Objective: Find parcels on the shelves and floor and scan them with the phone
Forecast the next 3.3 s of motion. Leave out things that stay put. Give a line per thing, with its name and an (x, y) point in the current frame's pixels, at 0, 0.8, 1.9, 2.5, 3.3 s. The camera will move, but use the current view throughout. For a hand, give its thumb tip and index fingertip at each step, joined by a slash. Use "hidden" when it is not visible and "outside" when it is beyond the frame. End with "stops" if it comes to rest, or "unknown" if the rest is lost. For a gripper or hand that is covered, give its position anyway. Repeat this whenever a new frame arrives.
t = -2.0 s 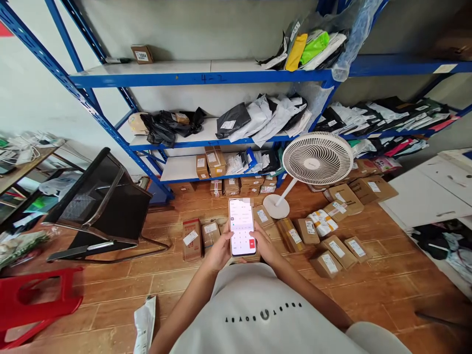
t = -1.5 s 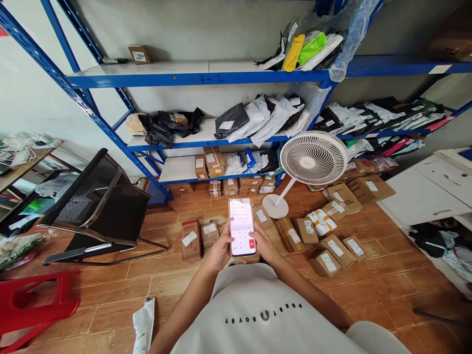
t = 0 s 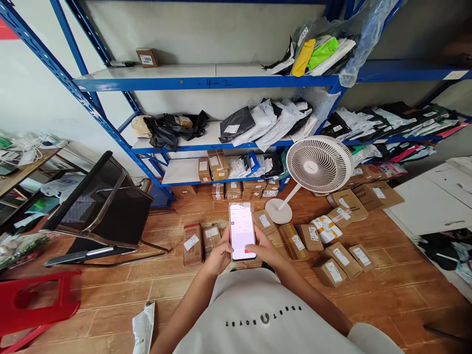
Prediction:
smartphone: (242, 231) (267, 210) (290, 163) (271, 134) (286, 98)
light gray plastic mailer: (282, 123) (282, 123) (282, 123) (284, 114) (270, 127)
left hand: (233, 253)/(235, 218) (263, 225)/(267, 208) unknown
right hand: (245, 245)/(242, 229) (285, 205)/(255, 200) (300, 156)/(288, 158) (283, 133)/(276, 133) (295, 96)/(287, 93)

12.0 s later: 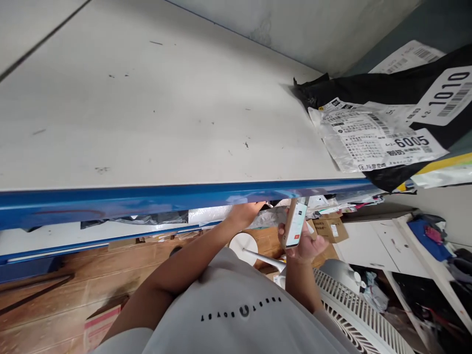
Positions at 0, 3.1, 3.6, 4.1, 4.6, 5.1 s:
smartphone: (295, 223) (242, 208) (253, 212) (278, 216) (289, 221) (290, 220)
right hand: (318, 233)/(296, 203) (253, 202)/(246, 186) (254, 228)/(259, 193) (283, 234)/(282, 204) (295, 241)/(293, 211) (296, 243)/(291, 212)

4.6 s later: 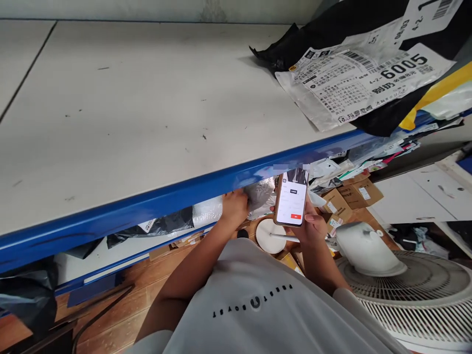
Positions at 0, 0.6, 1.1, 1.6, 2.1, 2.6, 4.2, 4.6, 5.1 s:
smartphone: (292, 198) (293, 197) (259, 195) (237, 194) (236, 195) (240, 198) (220, 216) (210, 214) (213, 212)
left hand: (249, 203)/(247, 200) (271, 195)/(268, 182) (225, 200)/(227, 197) (191, 192)/(190, 189) (191, 191)/(189, 192) unknown
right hand: (301, 216)/(295, 187) (303, 218)/(293, 188) (268, 200)/(259, 182) (239, 178)/(233, 175) (239, 181)/(235, 177) (241, 204)/(240, 184) (226, 225)/(222, 200) (214, 208)/(211, 197) (209, 231)/(212, 196)

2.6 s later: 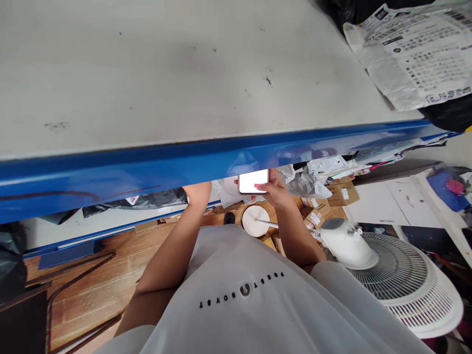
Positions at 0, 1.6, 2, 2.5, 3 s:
smartphone: (254, 180) (231, 197) (221, 192) stops
right hand: (255, 187)/(255, 165) (240, 207)/(234, 180) (228, 187)/(222, 174) (218, 210)/(224, 173) (219, 209)/(225, 169)

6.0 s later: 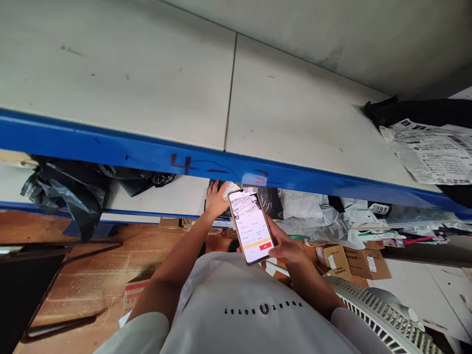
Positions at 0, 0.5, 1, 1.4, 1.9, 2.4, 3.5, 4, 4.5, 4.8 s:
smartphone: (251, 226) (281, 226) (346, 349) outside outside outside hidden hidden outside outside
left hand: (233, 195)/(227, 183) (223, 187)/(219, 185) (210, 198)/(210, 195) (216, 206)/(210, 197) outside outside unknown
right hand: (265, 253)/(251, 210) (302, 253)/(279, 214) outside/(351, 341) outside outside outside unknown

